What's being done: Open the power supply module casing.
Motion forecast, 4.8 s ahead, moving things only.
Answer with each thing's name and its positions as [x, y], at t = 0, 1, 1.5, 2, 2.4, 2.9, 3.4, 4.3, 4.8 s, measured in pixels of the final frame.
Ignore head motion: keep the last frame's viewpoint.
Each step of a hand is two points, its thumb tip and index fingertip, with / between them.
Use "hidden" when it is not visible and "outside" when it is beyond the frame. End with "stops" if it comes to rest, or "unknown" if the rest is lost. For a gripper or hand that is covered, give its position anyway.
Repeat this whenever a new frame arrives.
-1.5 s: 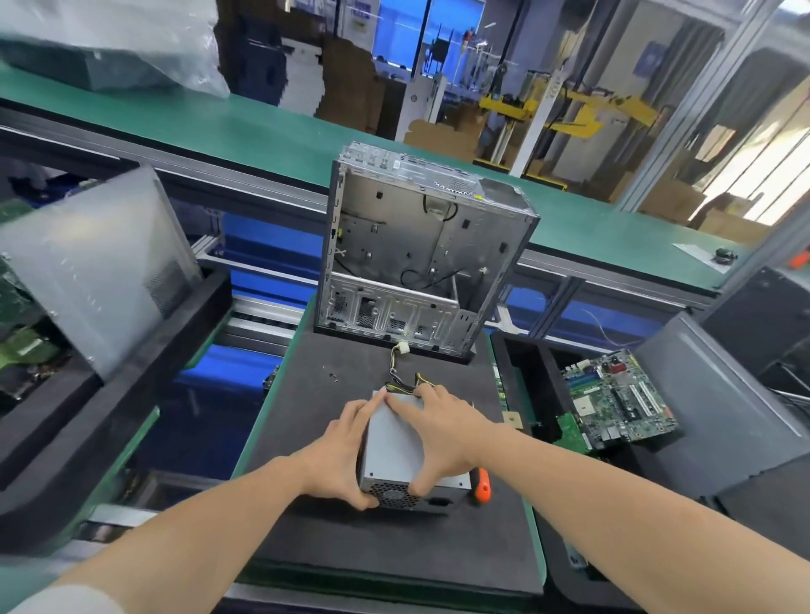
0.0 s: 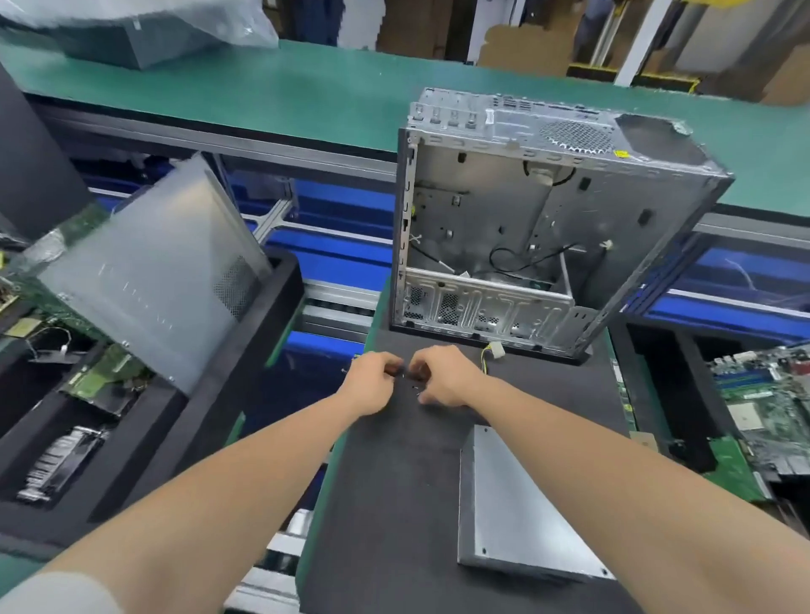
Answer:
grey metal power supply cover: [516, 504] [516, 504] [516, 504] [516, 504] [527, 514] [533, 532] [549, 501] [481, 379] [404, 359]
power supply base with circuit board: [525, 572] [525, 572] [525, 572] [525, 572] [525, 572] [536, 583] [535, 563] [526, 517] [526, 517]
left hand: [380, 377]/[398, 365] [429, 393]/[431, 385] [451, 409]/[457, 403] [454, 424]/[478, 402] [481, 594]/[502, 423] [514, 609]/[524, 444] [516, 607]/[504, 421] [424, 340]/[417, 347] [345, 350]/[345, 367]
right hand: [423, 400]/[414, 375] [440, 392]/[433, 391] [471, 412]/[463, 409] [481, 402]/[480, 403] [532, 570]/[497, 434] [558, 605]/[496, 456] [578, 589]/[514, 424] [485, 345]/[456, 376] [465, 356]/[454, 362]

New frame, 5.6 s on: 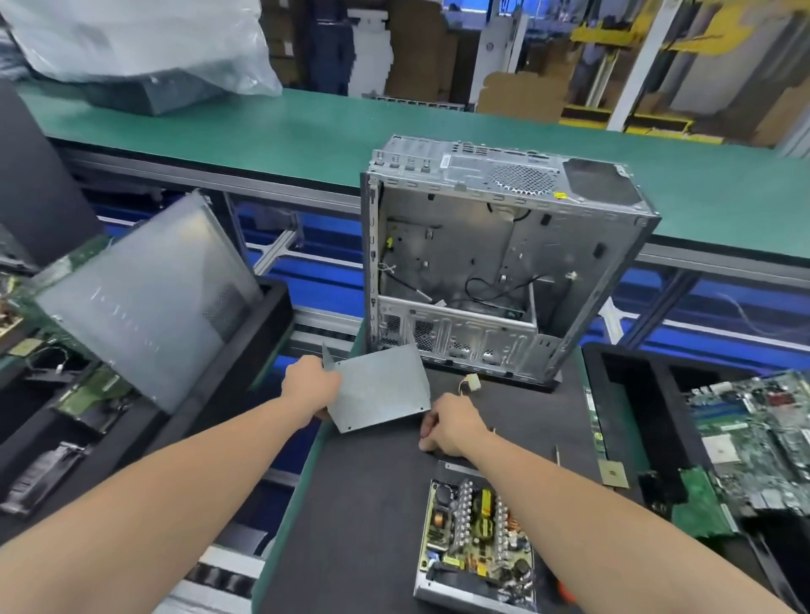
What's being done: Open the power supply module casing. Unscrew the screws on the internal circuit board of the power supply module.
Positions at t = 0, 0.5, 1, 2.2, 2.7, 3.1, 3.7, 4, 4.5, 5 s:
grey metal power supply cover: [377, 387] [397, 392] [404, 398] stops
power supply base with circuit board: [478, 538] [478, 538] [478, 538] [478, 538] [478, 538] [485, 546] [483, 543] [480, 543] [497, 552] [524, 560]
orange-handled screwdriver: [564, 591] [564, 591] [564, 591] [564, 591] [564, 591] [564, 591] [594, 503] [530, 468] [514, 461] [554, 472]
left hand: [326, 376]/[328, 385] [349, 372]/[350, 381] [363, 373]/[361, 380] [394, 445]/[413, 444] [432, 430]/[448, 436] [489, 472]/[497, 478] [440, 461]/[449, 460] [426, 471]/[446, 463] [448, 478]/[446, 481] [510, 486]/[504, 480]
right hand: [429, 447]/[429, 440] [436, 457]/[434, 454] [442, 438]/[430, 447] [400, 487]/[407, 456] [460, 437]/[458, 436] [574, 494]/[573, 489] [564, 486]/[594, 469] [514, 479]/[519, 466] [504, 478]/[515, 460] [550, 482]/[556, 476]

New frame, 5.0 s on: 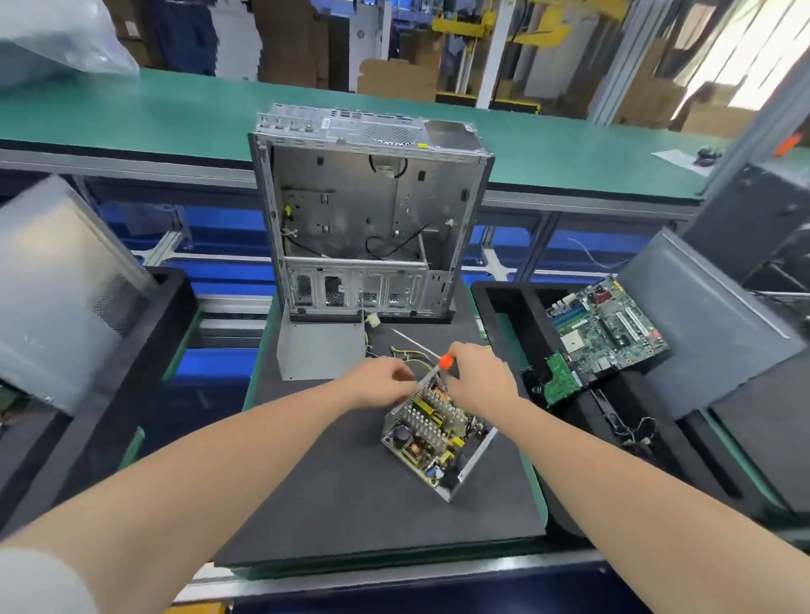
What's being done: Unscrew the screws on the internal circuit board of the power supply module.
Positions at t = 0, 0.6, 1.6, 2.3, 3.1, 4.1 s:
power supply base with circuit board: [437, 434] [435, 434] [452, 424] [460, 426] [456, 446] [445, 452]
orange-handled screwdriver: [448, 362] [483, 381] [475, 363] [452, 354] [444, 362] [427, 402]
left hand: [419, 384]/[414, 384] [417, 378]/[410, 382] [408, 387]/[421, 367] [404, 369]/[400, 342] [430, 415]/[436, 413] [374, 430]/[415, 423]
right hand: [447, 374]/[451, 367] [479, 404]/[488, 398] [490, 381]/[488, 364] [448, 359]/[462, 349] [425, 358]/[444, 341] [410, 400]/[426, 387]

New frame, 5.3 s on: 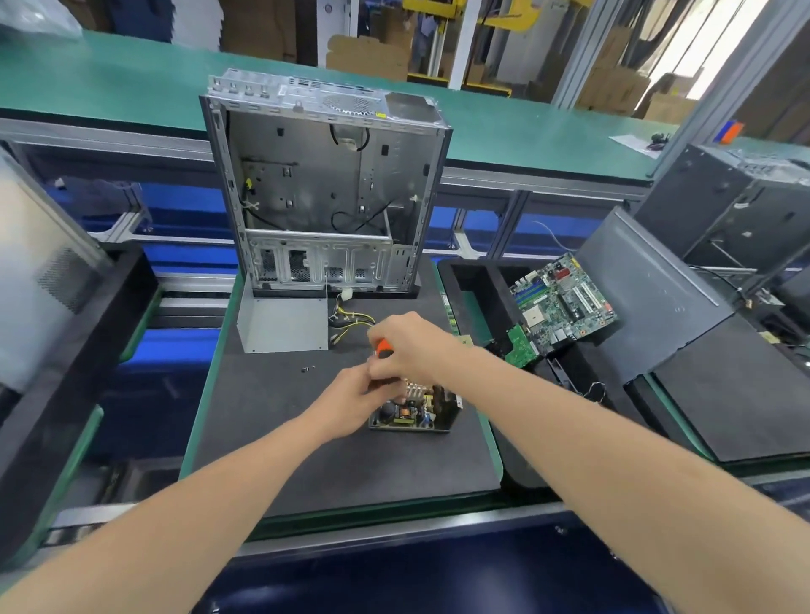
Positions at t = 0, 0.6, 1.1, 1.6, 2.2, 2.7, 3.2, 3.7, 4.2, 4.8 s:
right hand: [375, 365]/[388, 360] [372, 344]/[389, 344] [379, 371]/[390, 364] [376, 356]/[382, 357] [367, 345]/[388, 348] [383, 373]/[387, 361] [373, 364]/[381, 358] [366, 348]/[395, 348] [385, 373]/[387, 361] [382, 363]/[389, 355]

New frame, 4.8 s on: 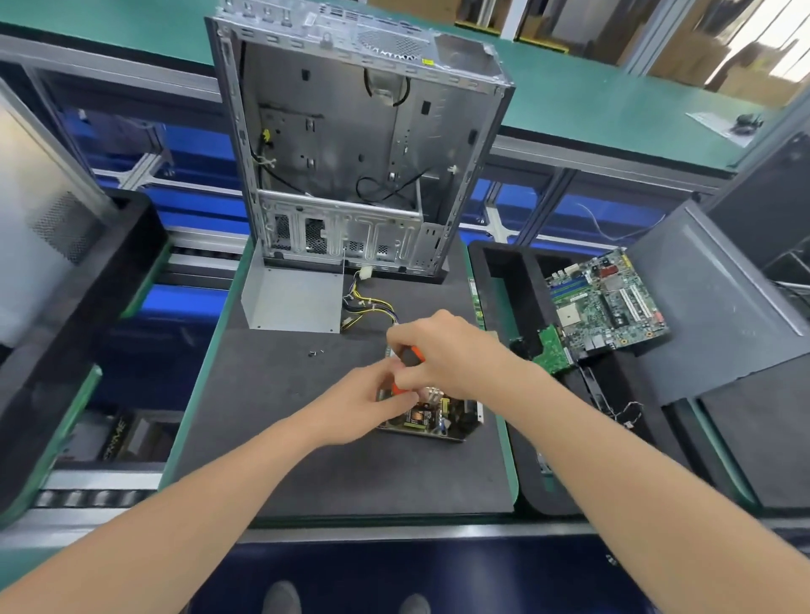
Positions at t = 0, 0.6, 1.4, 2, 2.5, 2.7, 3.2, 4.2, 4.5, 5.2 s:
left hand: [418, 394]/[419, 394] [404, 400]/[399, 396] [410, 393]/[412, 383] [404, 391]/[406, 380] [407, 393]/[408, 385] [406, 396]/[407, 383] [405, 395]/[403, 388] [402, 395]/[399, 389] [399, 393]/[406, 379] [404, 395]/[405, 382]
right hand: [399, 368]/[408, 360] [402, 391]/[393, 365] [396, 382]/[399, 356] [398, 377]/[400, 359] [373, 343]/[410, 342] [396, 369]/[400, 351] [386, 369]/[401, 343] [376, 360]/[415, 343] [391, 364]/[395, 353] [385, 354]/[405, 348]

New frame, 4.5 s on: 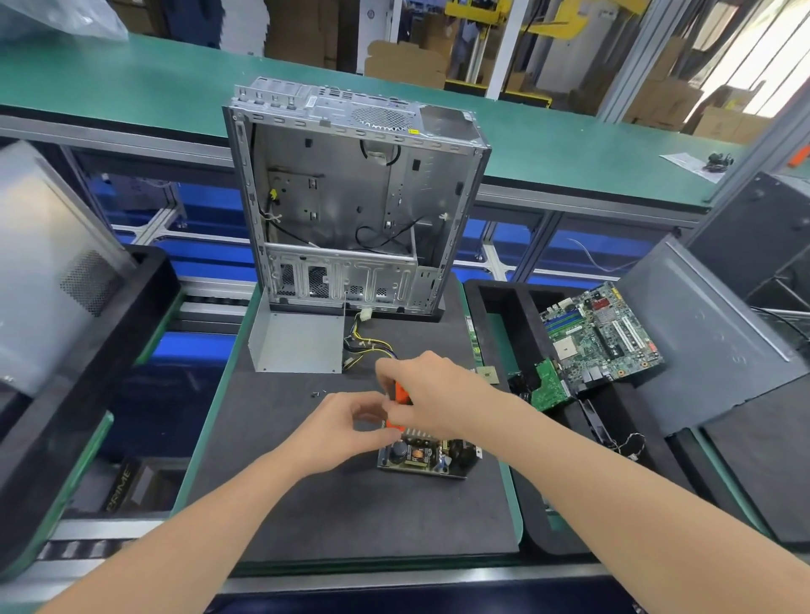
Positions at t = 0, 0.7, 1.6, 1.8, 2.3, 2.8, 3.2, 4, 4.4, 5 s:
orange-handled screwdriver: [400, 399] [395, 401] [397, 399] [396, 399] [402, 399] [406, 396] [406, 393] [404, 411] [410, 404] [432, 406]
small metal screw: hidden hidden hidden hidden hidden hidden hidden [379, 479] [321, 398] [324, 395]
left hand: [398, 430]/[404, 416] [403, 432]/[404, 418] [406, 431]/[402, 418] [398, 437]/[401, 409] [379, 436]/[400, 416] [384, 432]/[404, 411] [386, 432]/[402, 410] [381, 486]/[378, 485] [320, 405]/[314, 401] [314, 410]/[311, 393]
right hand: [389, 402]/[392, 391] [383, 392]/[402, 386] [379, 391]/[397, 385] [394, 412]/[388, 404] [394, 415]/[391, 401] [394, 411]/[397, 397] [394, 408]/[397, 394] [396, 416]/[397, 405] [402, 410]/[404, 398] [423, 410]/[425, 398]

